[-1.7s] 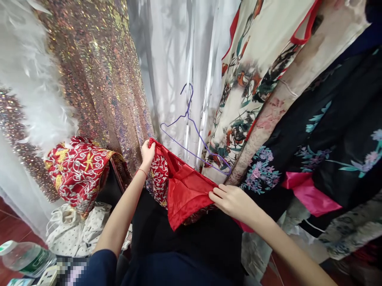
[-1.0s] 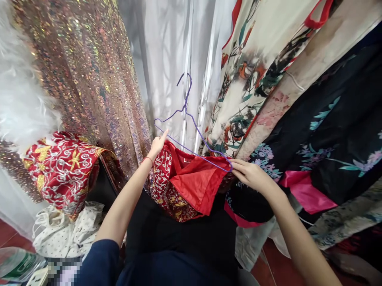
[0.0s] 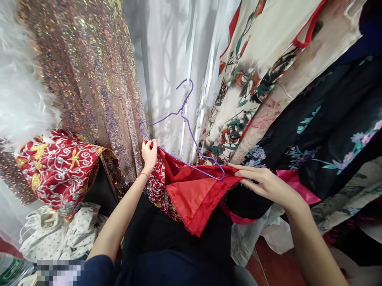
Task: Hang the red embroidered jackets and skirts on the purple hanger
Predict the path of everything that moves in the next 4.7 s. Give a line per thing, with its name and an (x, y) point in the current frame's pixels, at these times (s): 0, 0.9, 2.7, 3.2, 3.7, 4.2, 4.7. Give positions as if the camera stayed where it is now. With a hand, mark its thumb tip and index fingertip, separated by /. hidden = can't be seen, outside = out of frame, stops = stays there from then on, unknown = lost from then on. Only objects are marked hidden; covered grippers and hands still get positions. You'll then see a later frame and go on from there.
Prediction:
red embroidered skirt: (187, 189) (185, 183) (187, 183) (179, 177) (179, 174) (182, 176) (181, 173)
purple wire hanger: hidden (181, 119) (182, 118) (185, 118) (186, 118) stops
right hand: (239, 179)/(231, 179) (218, 146)/(216, 149) (199, 145)/(202, 151) (204, 144)/(207, 147) (208, 142)/(211, 146) (215, 139)/(218, 142) (219, 145)/(217, 135)

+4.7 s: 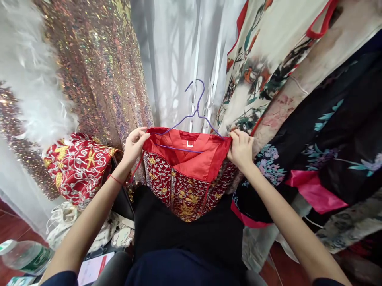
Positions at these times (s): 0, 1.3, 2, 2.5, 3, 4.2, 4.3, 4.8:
red embroidered skirt: (189, 173) (189, 172) (191, 171) (191, 173) (189, 172) (199, 169) stops
left hand: (149, 134)/(146, 140) (161, 142)/(163, 131) (166, 138)/(165, 135) (169, 132)/(167, 137) unknown
right hand: (227, 144)/(225, 135) (167, 130)/(170, 128) (168, 131)/(171, 131) (173, 132)/(168, 129) (163, 111)/(160, 114) (174, 178)/(174, 182) stops

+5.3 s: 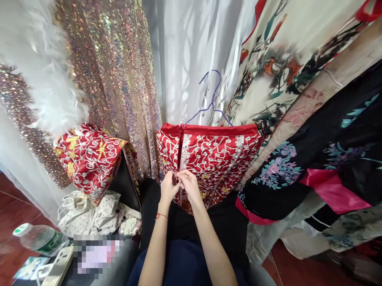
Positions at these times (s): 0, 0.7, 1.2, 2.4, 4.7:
left hand: (178, 180)/(177, 179) (180, 175)/(181, 174) (176, 164)/(175, 164) (179, 121)/(176, 127) (174, 168)/(174, 161)
right hand: (177, 173)/(178, 177) (178, 130)/(178, 134) (179, 127)/(177, 131) (178, 123)/(176, 125) unknown

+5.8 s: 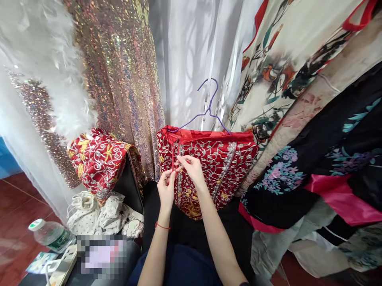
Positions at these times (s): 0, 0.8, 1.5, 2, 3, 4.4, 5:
left hand: (175, 173)/(175, 172) (176, 163)/(177, 162) (173, 144)/(174, 144) (178, 140)/(179, 143) (164, 135)/(167, 136) (174, 134)/(172, 136) (168, 134)/(169, 135)
right hand: (176, 157)/(176, 164) (178, 162)/(174, 159) (177, 151)/(179, 151) (179, 139)/(178, 140) (183, 146)/(183, 148) (190, 137)/(188, 138) (199, 136)/(195, 135)

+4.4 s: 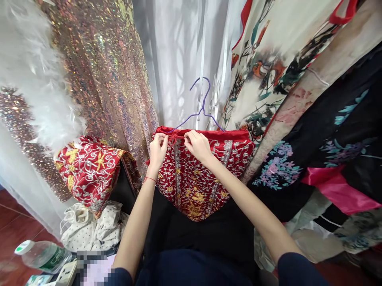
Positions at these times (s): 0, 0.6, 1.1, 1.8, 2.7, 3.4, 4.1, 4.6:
left hand: (169, 136)/(167, 138) (163, 136)/(164, 138) (164, 132)/(165, 130) (160, 125)/(162, 125) (167, 129)/(165, 132) (171, 136)/(173, 134) (178, 136)/(180, 134) (171, 138)/(170, 140)
right hand: (186, 138)/(183, 139) (195, 136)/(191, 135) (195, 134)/(196, 134) (223, 128)/(225, 129) (173, 144)/(172, 146) (177, 135)/(180, 137) (178, 133)/(177, 134) (191, 148)/(192, 139)

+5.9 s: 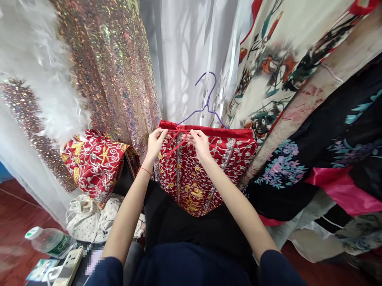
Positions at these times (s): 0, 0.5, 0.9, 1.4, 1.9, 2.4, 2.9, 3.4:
red embroidered skirt: (202, 167) (203, 167) (201, 167) (182, 173) stops
red and gold embroidered jacket: (95, 161) (95, 161) (95, 161) (72, 172) (62, 176) (97, 161) (122, 186) (125, 193)
left hand: (168, 129)/(167, 134) (164, 128)/(164, 132) (159, 150)/(157, 149) (125, 162)/(132, 159) (130, 165)/(140, 165) (98, 165)/(104, 164) (109, 163)/(113, 164) (122, 170)/(115, 171)
right hand: (189, 127)/(190, 134) (189, 131)/(190, 135) (184, 146)/(185, 151) (110, 175)/(107, 169) (84, 177)/(87, 176) (120, 116)/(125, 121) (138, 148)/(146, 154) (139, 157)/(139, 157)

